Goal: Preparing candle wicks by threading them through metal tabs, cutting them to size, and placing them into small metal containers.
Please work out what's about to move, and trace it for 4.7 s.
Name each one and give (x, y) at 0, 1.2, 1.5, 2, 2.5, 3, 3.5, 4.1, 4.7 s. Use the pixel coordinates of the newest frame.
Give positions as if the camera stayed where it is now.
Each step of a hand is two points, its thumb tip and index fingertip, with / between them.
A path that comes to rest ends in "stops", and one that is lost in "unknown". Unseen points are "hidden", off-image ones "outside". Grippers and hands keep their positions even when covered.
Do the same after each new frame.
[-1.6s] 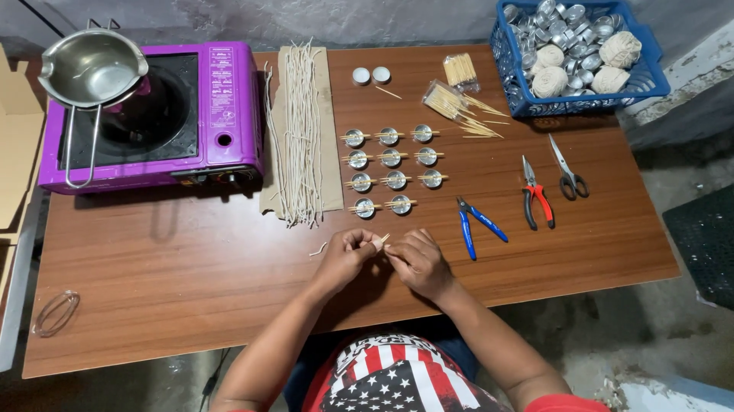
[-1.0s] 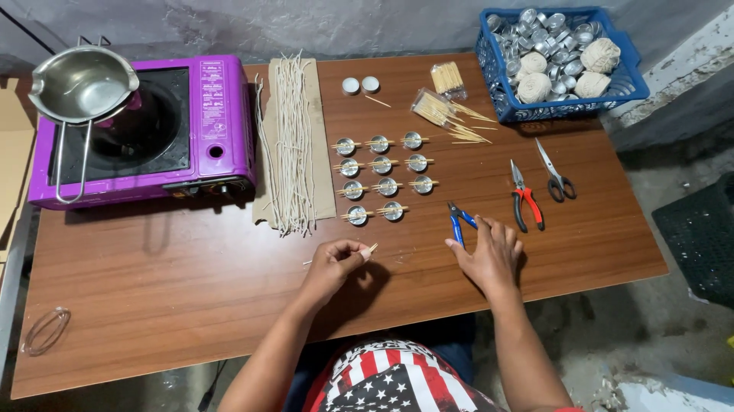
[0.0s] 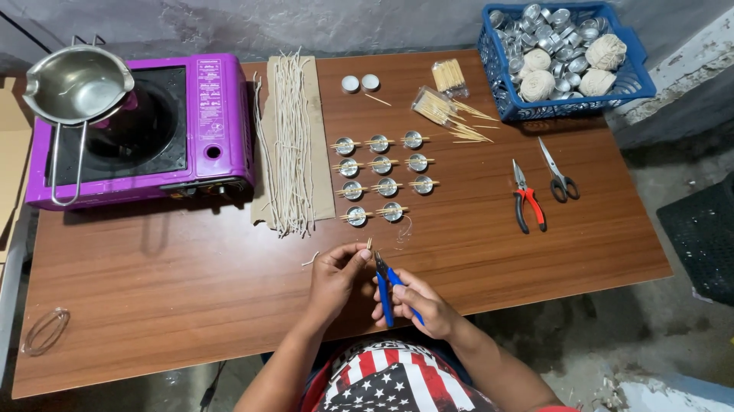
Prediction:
blue-handled wire cutters: (389, 285) (388, 289) (389, 291) (403, 288) (483, 212) (474, 207) (480, 215) stops
bound pair of toothpicks: (368, 248) (372, 253) (377, 253) (359, 247) (354, 245) (361, 241) (372, 219) (380, 189) (383, 209)
thin curled wire: (404, 232) (404, 237) (410, 240) (410, 267) (446, 242) (477, 221) (505, 203) stops
left hand: (368, 253)/(369, 248) (372, 257)/(373, 254) (377, 257)/(379, 256) (360, 254)/(361, 249) (360, 252)/(361, 245) (362, 246)/(362, 240) (368, 222)/(369, 219) (371, 204)/(378, 200) (371, 208)/(378, 208)
right hand: (395, 289)/(374, 279) (389, 291)/(377, 286) (388, 290)/(377, 288) (405, 306)/(393, 286) (467, 222)/(487, 206) (462, 219)/(488, 200) (382, 215)/(380, 217) (394, 195)/(393, 198) (389, 202)/(390, 204)

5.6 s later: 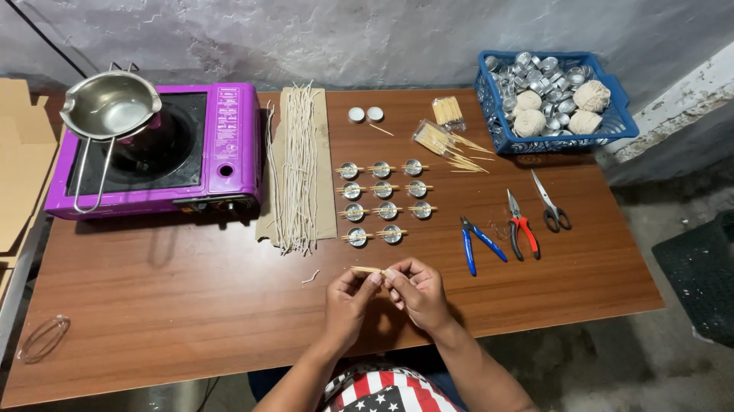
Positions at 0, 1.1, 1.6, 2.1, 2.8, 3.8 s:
bound pair of toothpicks: (370, 270) (367, 277) (365, 280) (377, 276) (376, 287) (377, 286)
left hand: (379, 277)/(380, 276) (378, 288)/(377, 284) (373, 285)/(375, 286) (373, 277)/(365, 266) (368, 293)/(370, 288) (369, 292)/(368, 287)
right hand: (389, 273)/(391, 276) (387, 282)/(387, 285) (382, 286)/(385, 287) (392, 278)/(392, 277) (383, 288)/(384, 284) (379, 289)/(380, 282)

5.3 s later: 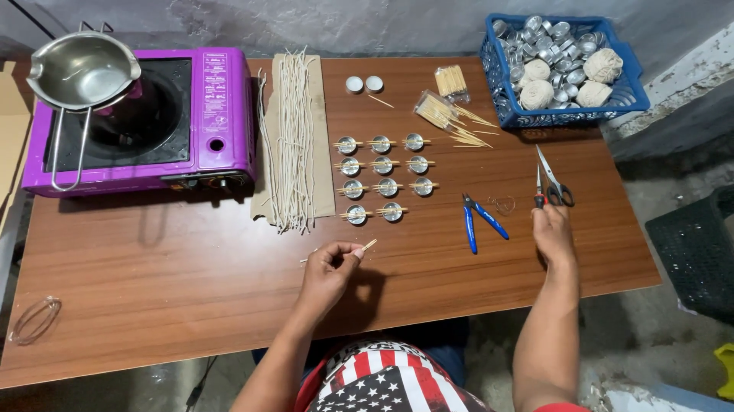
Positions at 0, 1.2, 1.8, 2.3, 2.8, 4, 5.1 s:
red and black needle-nose pliers: (540, 200) (403, 280) (410, 282) (412, 290) (412, 290) (409, 286) (413, 292)
bound pair of toothpicks: (366, 247) (375, 251) (376, 266) (378, 284) (378, 287) (379, 272) (383, 277)
left hand: (363, 252)/(365, 249) (369, 255)/(371, 255) (372, 274)/(371, 273) (373, 289)/(373, 289) (375, 289)/(374, 291) (377, 276)/(377, 271) (379, 280)/(379, 282)
right hand: (536, 213)/(535, 221) (399, 298)/(395, 295) (405, 308)/(413, 302) (410, 307)/(421, 305) (412, 304)/(420, 303) (405, 303)/(414, 304) (408, 312)/(415, 308)

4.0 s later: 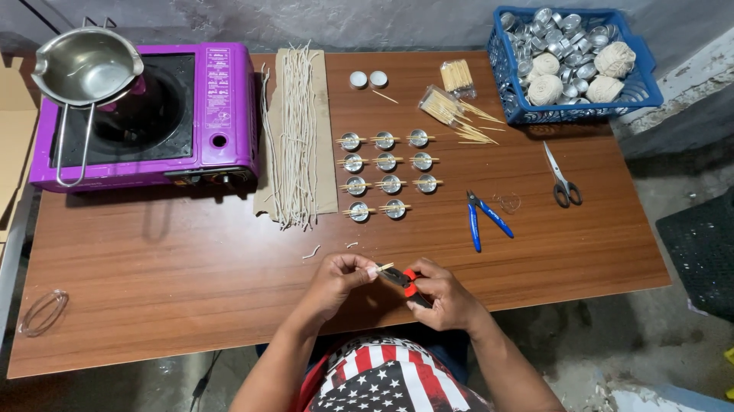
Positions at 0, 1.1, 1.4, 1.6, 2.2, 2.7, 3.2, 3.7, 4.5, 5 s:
bound pair of toothpicks: (382, 269) (386, 275) (385, 269) (382, 265) (379, 259) (380, 260) (377, 259) (379, 258) (384, 255) (384, 253)
left hand: (380, 273)/(380, 268) (382, 277)/(382, 279) (379, 272)/(382, 271) (374, 268)/(378, 266) (372, 264)/(375, 263) (372, 265)/(376, 264) (368, 262)/(372, 262) (371, 262)/(374, 263) (377, 258)/(380, 256) (377, 256)/(380, 256)
right hand: (408, 301)/(417, 302) (411, 309)/(418, 306) (404, 308)/(409, 309) (402, 303)/(400, 303) (404, 301)/(396, 297) (409, 305)/(416, 310) (408, 308)/(412, 310) (413, 305)/(417, 310) (421, 302)/(421, 304) (419, 301)/(422, 304)

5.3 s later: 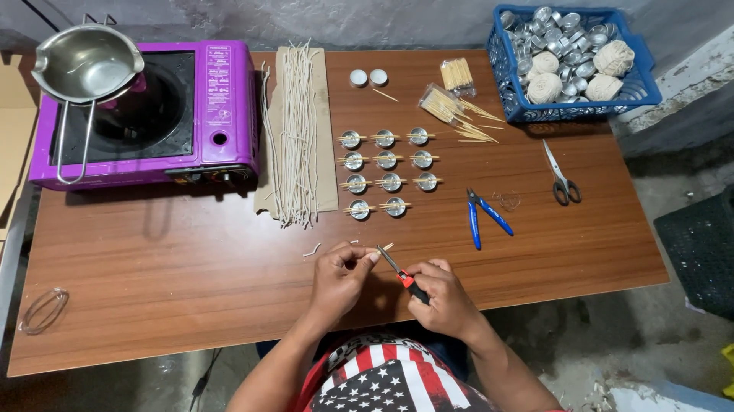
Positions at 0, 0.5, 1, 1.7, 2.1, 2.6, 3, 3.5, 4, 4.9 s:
red and black needle-nose pliers: (407, 280) (407, 282) (406, 282) (413, 282) (412, 284) (411, 288) (410, 287) (508, 205) (537, 199) (531, 205)
bound pair of toothpicks: (382, 251) (382, 251) (381, 251) (382, 268) (382, 274) (383, 275) (382, 276) (367, 249) (365, 244) (381, 252)
left hand: (376, 254)/(378, 253) (376, 255)/(378, 253) (374, 254)/(377, 252) (377, 272)/(378, 272) (375, 278)/(375, 278) (375, 279)/(375, 279) (375, 279)/(374, 280) (363, 258)/(363, 254) (363, 251)/(363, 245) (374, 258)/(376, 255)
right hand: (418, 296)/(417, 299) (417, 297)/(414, 298) (414, 299)/(410, 298) (410, 307)/(416, 302) (413, 299)/(418, 299) (406, 307)/(413, 304) (404, 306)/(413, 304) (495, 218)/(509, 218) (520, 212)/(537, 213) (389, 252)/(384, 245)

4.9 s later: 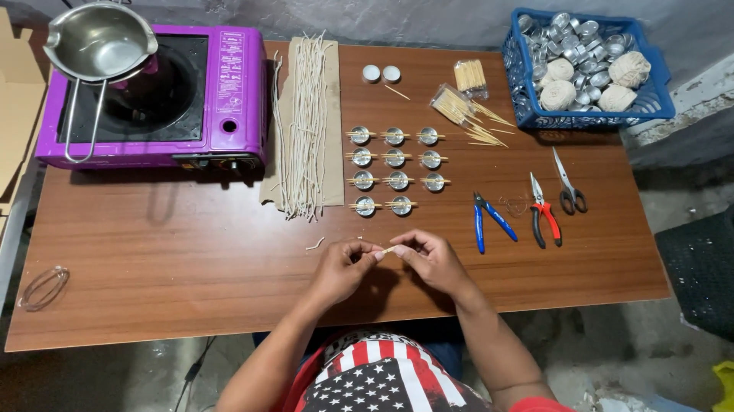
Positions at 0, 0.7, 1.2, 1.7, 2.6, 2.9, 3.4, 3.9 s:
bound pair of toothpicks: (389, 250) (389, 263) (387, 265) (390, 272) (393, 244) (393, 245) (380, 250) (382, 254)
left hand: (381, 255)/(383, 252) (384, 268)/(387, 265) (383, 272)/(386, 268) (384, 275)/(386, 269) (353, 245)/(350, 244) (356, 246)/(353, 245) (363, 243)/(366, 242) (365, 247)/(370, 245)
right hand: (397, 250)/(392, 243) (395, 266)/(393, 262) (395, 267)/(393, 263) (392, 270)/(389, 270) (401, 250)/(397, 243) (400, 251)/(397, 246) (390, 255)/(385, 255) (389, 258)/(386, 257)

